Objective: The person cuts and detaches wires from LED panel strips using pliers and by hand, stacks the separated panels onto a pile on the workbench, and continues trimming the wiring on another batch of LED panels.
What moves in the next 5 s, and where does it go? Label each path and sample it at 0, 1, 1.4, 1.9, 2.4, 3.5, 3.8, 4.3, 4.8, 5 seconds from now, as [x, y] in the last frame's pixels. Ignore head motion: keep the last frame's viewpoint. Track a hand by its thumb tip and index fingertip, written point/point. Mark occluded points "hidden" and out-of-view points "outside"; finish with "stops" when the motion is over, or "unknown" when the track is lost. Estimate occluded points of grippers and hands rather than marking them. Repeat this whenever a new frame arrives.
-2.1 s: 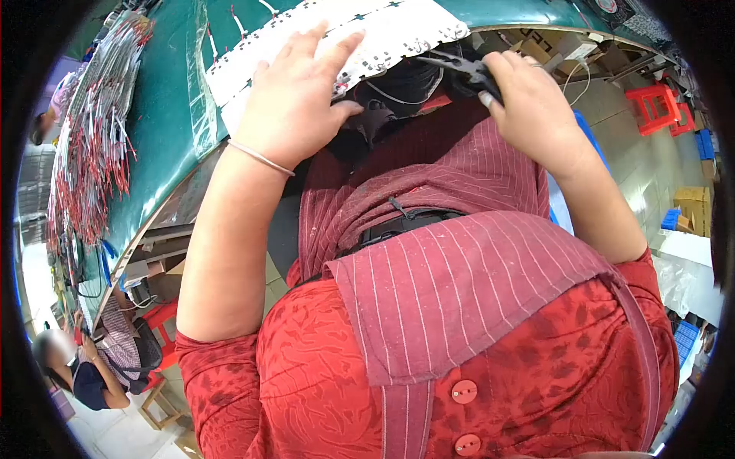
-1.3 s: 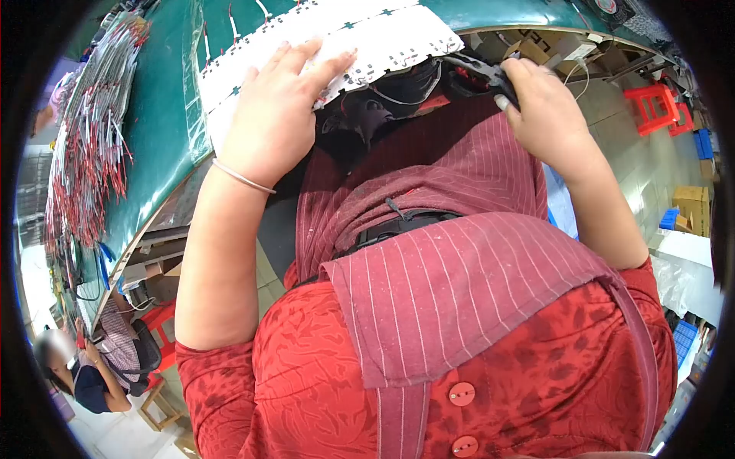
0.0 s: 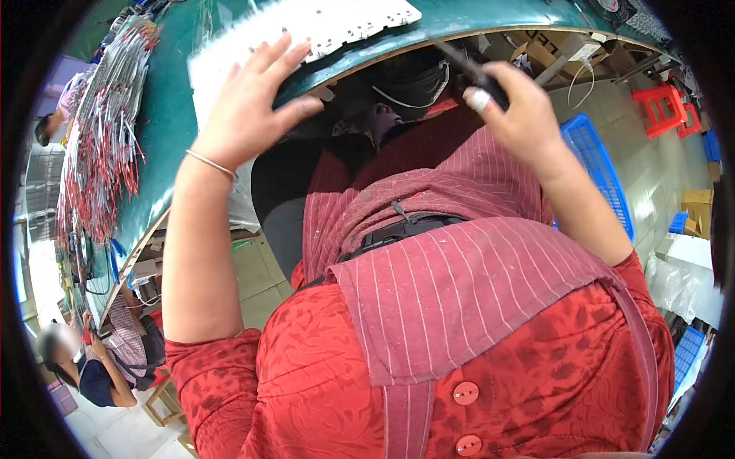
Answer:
white LED panel with wires: [293, 23] [292, 76] [267, 33] [314, 66] [313, 41] [316, 49] [309, 47] [328, 45] [331, 48] [326, 51]
black-handled needle-nose pliers: [480, 78] [484, 4] stops
left hand: [297, 95]/[305, 47] [269, 152]/[277, 114] [238, 136]/[292, 120] [250, 25]/[235, 15] [296, 22]/outside [398, 44]/[406, 25] [388, 62]/[406, 32] [397, 80]/[397, 40] [384, 51]/[397, 34] [379, 59]/[394, 36]
right hand: [468, 94]/[481, 76] [402, 67]/[382, 95] [402, 104]/[373, 93] [496, 26]/[431, 51] [432, 112]/[423, 133] [398, 70]/[407, 86] [399, 99]/[408, 119] [390, 152]/[404, 169] [393, 84]/[391, 97] [390, 89]/[393, 100]

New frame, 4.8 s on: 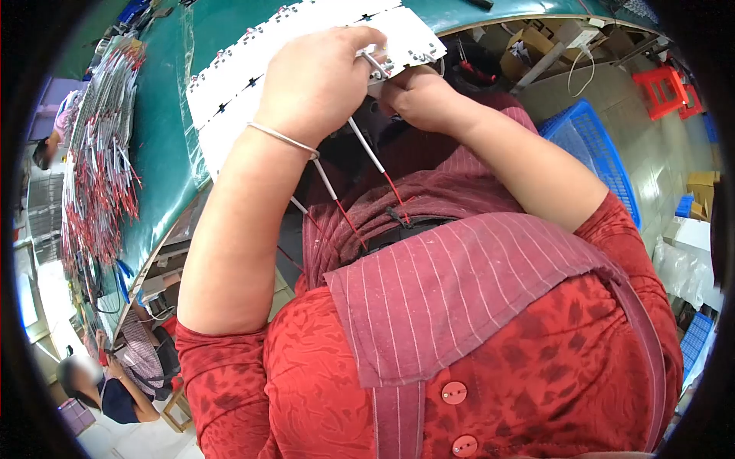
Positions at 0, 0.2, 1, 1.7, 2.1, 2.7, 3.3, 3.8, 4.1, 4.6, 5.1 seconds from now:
white LED panel with wires: [310, 60] [306, 63] [316, 58] [320, 53] [321, 51] [335, 46] [334, 45] [344, 39] [349, 34] [350, 31] [332, 47]
left hand: [364, 59]/[378, 38] [360, 68]/[374, 41] [379, 111]/[374, 58] [358, 79]/[374, 57] [311, 107]/[330, 60] [342, 87]/[343, 59] [316, 105]/[331, 59] [342, 130]/[337, 75] [328, 95]/[336, 71] [316, 115]/[332, 74] [300, 161]/[300, 103]
right hand: [380, 90]/[379, 103] [377, 95]/[382, 106] [369, 209]/[384, 223] [365, 94]/[372, 106] [381, 149]/[386, 168] [356, 115]/[362, 128] [352, 135]/[362, 149] [347, 226]/[363, 240] [349, 115]/[357, 129] [342, 139]/[361, 156] [324, 273]/[332, 277]

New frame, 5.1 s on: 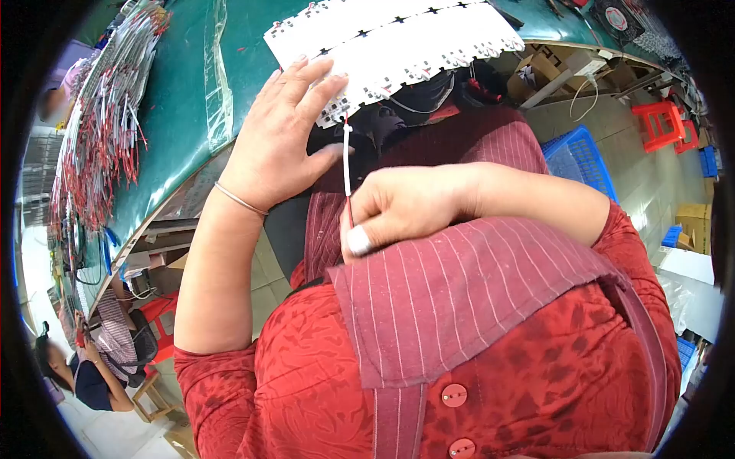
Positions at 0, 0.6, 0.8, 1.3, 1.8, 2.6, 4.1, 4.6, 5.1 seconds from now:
black-handled needle-nose pliers: [508, 16] [508, 16] [508, 16] [508, 16] outside [432, 134] [437, 111] [434, 128] [396, 115]
left hand: [330, 137]/[344, 79] [320, 101]/[339, 72] [317, 131]/[341, 76] [324, 143]/[337, 82] unknown
right hand: [347, 247]/[350, 256] [343, 115]/[344, 130] [334, 135]/[348, 156] [450, 48]/[444, 42] outside [443, 161]/[435, 124] [454, 126]/[448, 102] [442, 142]/[444, 118] [418, 118]/[411, 106]

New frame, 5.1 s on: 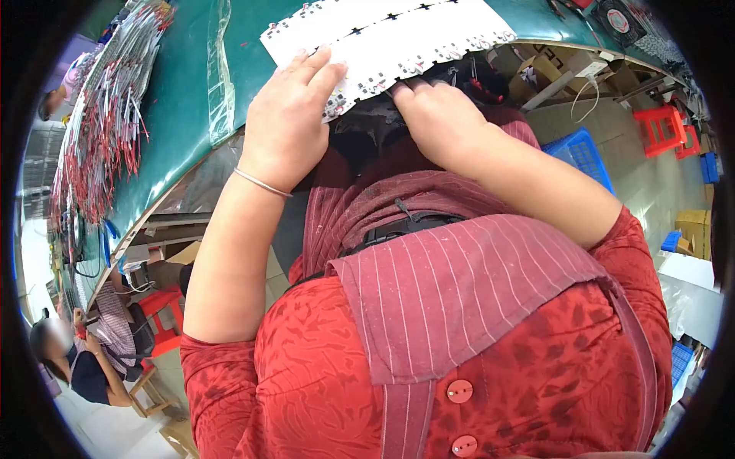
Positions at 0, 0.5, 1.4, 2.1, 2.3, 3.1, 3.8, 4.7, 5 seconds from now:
white LED panel with wires: [382, 30] [379, 33] [366, 39] [351, 43] [348, 47] [342, 46] outside [329, 30] outside
black-handled needle-nose pliers: [396, 112] [470, 116] [478, 109] [471, 112] [485, 96] [500, 93] [472, 145] [504, 48] outside
left hand: [305, 106]/[342, 67] [348, 121]/[343, 55] [334, 117]/[350, 54] [332, 104]/[364, 54] [370, 102]/[389, 45] [321, 90]/[383, 55] [244, 37]/outside [269, 125]/[274, 69] [201, 44]/[197, 11]
right hand: [417, 115]/[412, 104] [474, 137]/[477, 109] [481, 123]/[489, 102] [474, 129]/[482, 108] [489, 110]/[496, 91] [505, 106]/[511, 89] [474, 154]/[480, 140] [493, 76]/[503, 53] outside

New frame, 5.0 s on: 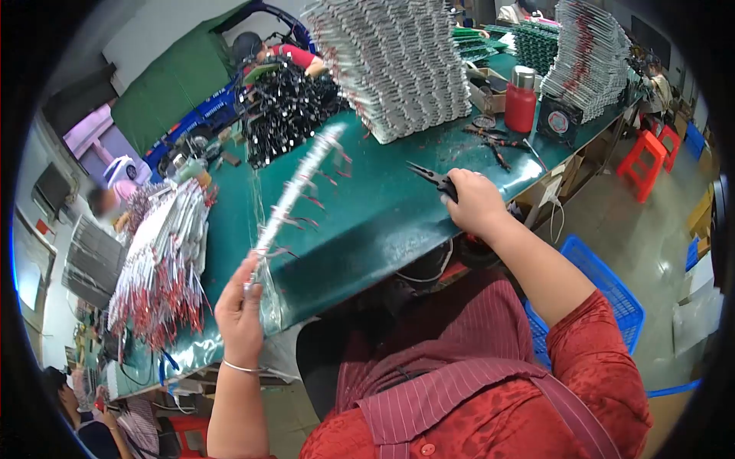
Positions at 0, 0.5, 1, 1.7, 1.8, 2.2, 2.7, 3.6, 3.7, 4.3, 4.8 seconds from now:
white LED panel with wires: [294, 193] outside outside outside outside outside outside hidden hidden hidden hidden
white LED panel with wires: hidden hidden hidden hidden hidden hidden [159, 236] [138, 255] [139, 257] [155, 222] [182, 231]
left hand: [260, 286]/[253, 259] outside outside outside outside [296, 8]/outside [186, 258]/[166, 242] [147, 240]/[142, 236] [152, 250]/[149, 245] [149, 244]/[140, 241] [175, 203]/[168, 195]
right hand: [446, 197]/[454, 183] [435, 194]/[446, 182] [438, 193]/[446, 181] [434, 197]/[443, 183] [434, 197]/[442, 181] [436, 193]/[445, 179] [433, 192]/[444, 181] [443, 187]/[447, 170] [443, 187]/[448, 171] [433, 192]/[440, 178] [436, 194]/[446, 181]

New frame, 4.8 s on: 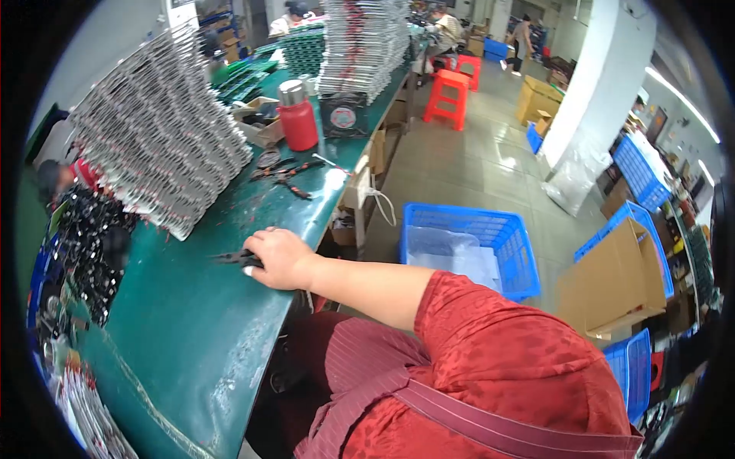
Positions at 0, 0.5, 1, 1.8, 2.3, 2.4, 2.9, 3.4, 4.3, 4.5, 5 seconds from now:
black-handled needle-nose pliers: [247, 258] [248, 257] [245, 275] [256, 318] stops
white LED panel with wires: [97, 433] [132, 432] [197, 419] [221, 416] [225, 411] [224, 409] [225, 407] [225, 410] [222, 405] [221, 402] [233, 409]
right hand: [252, 270]/[254, 251] [250, 271]/[253, 251] [249, 264]/[243, 248] [308, 386]/[323, 393] [310, 398]/[320, 398] [289, 382]/[298, 382] [273, 371]/[281, 373] [284, 374]/[295, 382] [261, 386]/[269, 390] [274, 395]/[286, 398] [325, 457]/outside

